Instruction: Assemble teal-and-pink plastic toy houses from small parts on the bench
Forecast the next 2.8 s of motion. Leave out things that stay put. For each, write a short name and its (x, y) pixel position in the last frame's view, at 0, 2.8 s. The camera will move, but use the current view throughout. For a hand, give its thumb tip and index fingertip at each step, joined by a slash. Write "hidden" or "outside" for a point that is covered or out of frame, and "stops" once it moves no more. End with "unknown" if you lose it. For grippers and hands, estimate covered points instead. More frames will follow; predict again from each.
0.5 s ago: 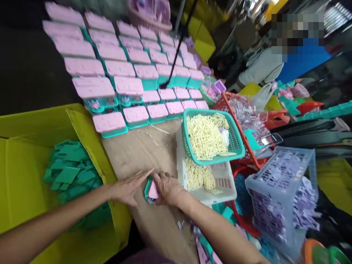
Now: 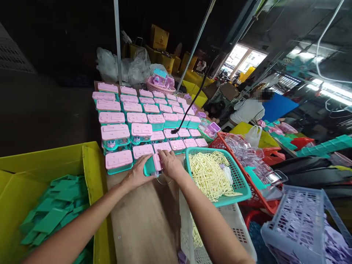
left hand: (155, 174)/(154, 154) outside
right hand: (164, 167)/(158, 151) outside

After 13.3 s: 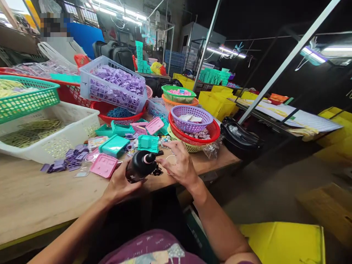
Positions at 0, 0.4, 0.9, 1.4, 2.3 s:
drink bottle with black top: (140, 166) (149, 164) (153, 166) (152, 162) (157, 155)
black bottle stopper with pink strap: (150, 158) (164, 156) (181, 158) (181, 174) (179, 174)
left hand: (145, 177)/(137, 158) (151, 174)/(148, 154) (154, 177)/(152, 156) (151, 173)/(152, 153) (150, 158)/(158, 143)
right hand: (159, 160)/(164, 145) (163, 158)/(164, 153) (185, 159)/(182, 155) (190, 173)/(183, 172) (187, 173)/(181, 174)

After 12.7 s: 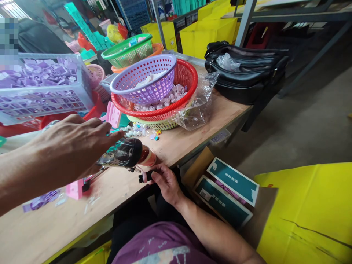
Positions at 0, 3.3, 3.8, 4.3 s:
drink bottle with black top: hidden (114, 155) (113, 160) (95, 176)
black bottle stopper with pink strap: (146, 177) hidden hidden (105, 199)

